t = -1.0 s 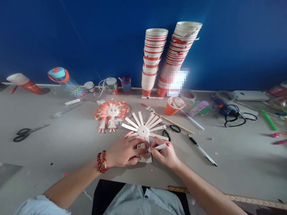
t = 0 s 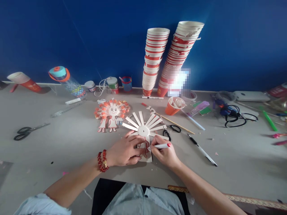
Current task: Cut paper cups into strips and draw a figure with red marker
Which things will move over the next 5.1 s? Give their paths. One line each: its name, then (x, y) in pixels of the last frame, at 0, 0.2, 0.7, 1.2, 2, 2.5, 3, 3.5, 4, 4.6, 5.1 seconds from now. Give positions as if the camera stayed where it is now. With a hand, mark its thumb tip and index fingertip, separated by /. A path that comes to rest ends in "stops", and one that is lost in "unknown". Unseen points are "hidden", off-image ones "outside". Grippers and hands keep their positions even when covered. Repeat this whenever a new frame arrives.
white marker with red end: (161, 146) (161, 146) (161, 146) (161, 148) (160, 148) (164, 147) (161, 151) (161, 153) stops
left hand: (140, 158)/(148, 153) (140, 157)/(149, 152) (140, 158)/(149, 153) (140, 157)/(147, 152) (139, 157)/(147, 152) (140, 154)/(148, 153) stops
right hand: (154, 146)/(154, 149) (154, 148)/(155, 150) (154, 148)/(156, 151) (153, 150)/(154, 151) (153, 150)/(155, 153) (156, 147)/(157, 150) (153, 152)/(154, 155) (152, 152)/(154, 155) (153, 154)/(153, 156) (153, 154)/(155, 157) (153, 155)/(154, 158)

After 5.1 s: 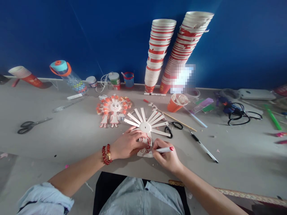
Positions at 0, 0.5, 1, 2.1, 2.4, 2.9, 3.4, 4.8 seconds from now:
right hand: (155, 151)/(156, 153) (153, 148)/(153, 151) (153, 149)/(153, 151) (155, 151)/(155, 153) (156, 149)/(156, 153) (153, 150)/(152, 151) (151, 149)/(151, 151) (152, 152)/(151, 154)

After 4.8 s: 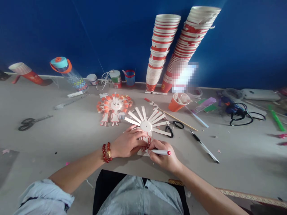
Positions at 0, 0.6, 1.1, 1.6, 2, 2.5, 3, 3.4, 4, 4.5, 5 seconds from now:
left hand: (142, 147)/(149, 147) (143, 148)/(147, 148) (142, 147)/(146, 148) (142, 147)/(149, 147) (143, 147)/(147, 148) (142, 146)/(147, 148) (142, 146)/(146, 147) (141, 146)/(147, 147) (137, 145)/(147, 147) stops

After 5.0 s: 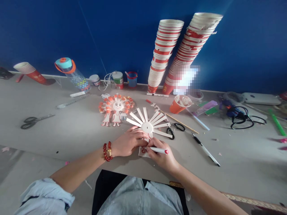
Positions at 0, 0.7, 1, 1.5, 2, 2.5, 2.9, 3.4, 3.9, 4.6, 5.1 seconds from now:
white marker with red end: (157, 150) (156, 151) (156, 150) (168, 150) (161, 150) (163, 149) (162, 132) (160, 132) (157, 133) stops
left hand: (136, 145)/(149, 147) (138, 145)/(149, 146) (137, 145)/(148, 146) (137, 143)/(152, 146) (146, 152)/(151, 149) (154, 168)/(151, 152) (157, 174)/(150, 151) (158, 175)/(149, 152) stops
right hand: (149, 148)/(150, 150) (147, 147)/(148, 150) (146, 148)/(148, 150) (159, 141)/(154, 135) (154, 142)/(149, 140) (154, 142)/(148, 138) (152, 132)/(151, 133) (150, 131)/(150, 134) (149, 132)/(149, 135) (150, 134)/(150, 137) (148, 135)/(149, 138)

